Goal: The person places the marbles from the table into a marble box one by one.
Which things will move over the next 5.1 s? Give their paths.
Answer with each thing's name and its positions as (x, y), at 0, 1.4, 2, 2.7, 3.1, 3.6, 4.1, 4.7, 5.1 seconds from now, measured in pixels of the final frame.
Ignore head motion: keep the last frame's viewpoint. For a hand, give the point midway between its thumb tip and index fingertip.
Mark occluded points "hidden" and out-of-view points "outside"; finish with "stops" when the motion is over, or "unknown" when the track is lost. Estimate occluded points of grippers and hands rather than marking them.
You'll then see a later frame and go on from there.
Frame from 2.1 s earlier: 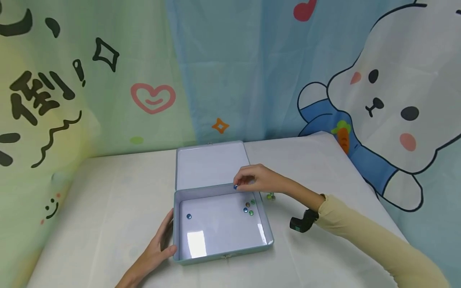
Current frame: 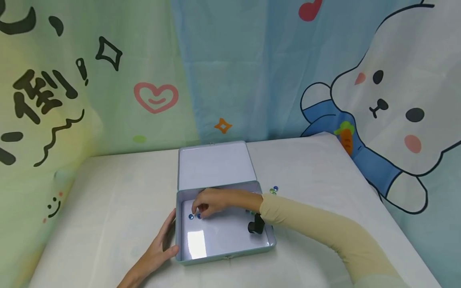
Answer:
blue glass marble: (199, 216) (247, 210) stops
blue glass marble: (276, 189) (276, 189) (277, 190) (277, 190) (275, 177) (253, 179) (209, 200) (205, 213) (206, 213)
right hand: (205, 214) (280, 186) (280, 188) (280, 188) (277, 177) (256, 179) (214, 200) (211, 213) (211, 214)

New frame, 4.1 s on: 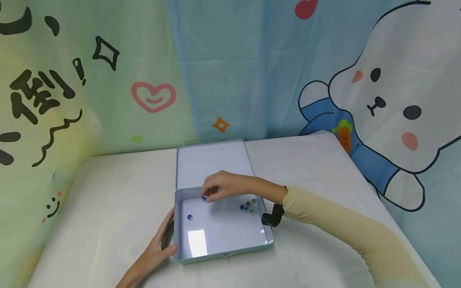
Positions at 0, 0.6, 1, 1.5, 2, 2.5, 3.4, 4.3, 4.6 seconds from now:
blue glass marble: (205, 198) (202, 212) (202, 212) (244, 212) stops
right hand: (212, 199) (209, 212) (210, 213) (211, 208) (232, 186) (270, 184) (279, 197) stops

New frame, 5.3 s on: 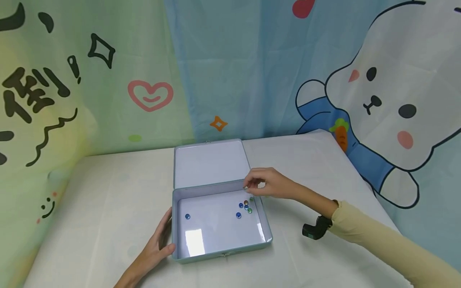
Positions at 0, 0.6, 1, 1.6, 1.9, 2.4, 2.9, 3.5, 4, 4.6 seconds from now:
amber-tinted glass marble: (246, 188) (203, 211) (197, 214) (200, 213) stops
clear glass marble: (270, 191) (270, 191) (270, 191) (270, 191) (270, 191) (270, 191) (271, 190) (271, 190) (269, 183) (239, 184)
right hand: (251, 189) (210, 209) (205, 214) (201, 210) (214, 199) (277, 188) (276, 191) (275, 191) (274, 185) (245, 186)

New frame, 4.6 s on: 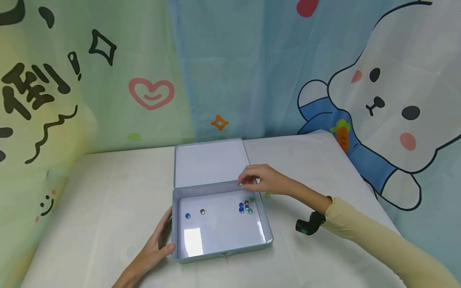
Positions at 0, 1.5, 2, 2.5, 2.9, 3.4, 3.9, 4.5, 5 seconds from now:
clear glass marble: (241, 184) (209, 210) stops
yellow glass marble: (267, 194) (267, 194) (267, 194) (267, 194) (267, 195) (268, 194) (269, 190) (251, 187) (216, 198)
right hand: (246, 186) (214, 210) (223, 197) (262, 179) (272, 195) (272, 195) (273, 189) (254, 187) (222, 199)

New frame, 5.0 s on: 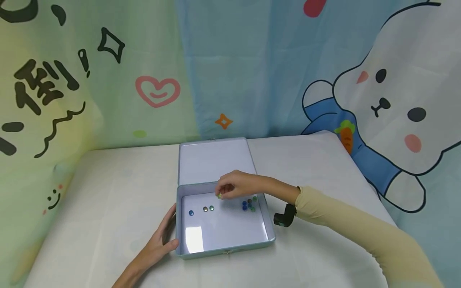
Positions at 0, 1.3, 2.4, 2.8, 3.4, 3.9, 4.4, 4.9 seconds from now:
yellow glass marble: (220, 196) (195, 210) stops
green glass marble: (272, 187) (272, 187) (272, 188) (272, 188) (272, 188) (268, 175) (224, 192) (219, 204)
right hand: (226, 197) (201, 208) (271, 179) (275, 187) (276, 188) (272, 175) (232, 194) (225, 203)

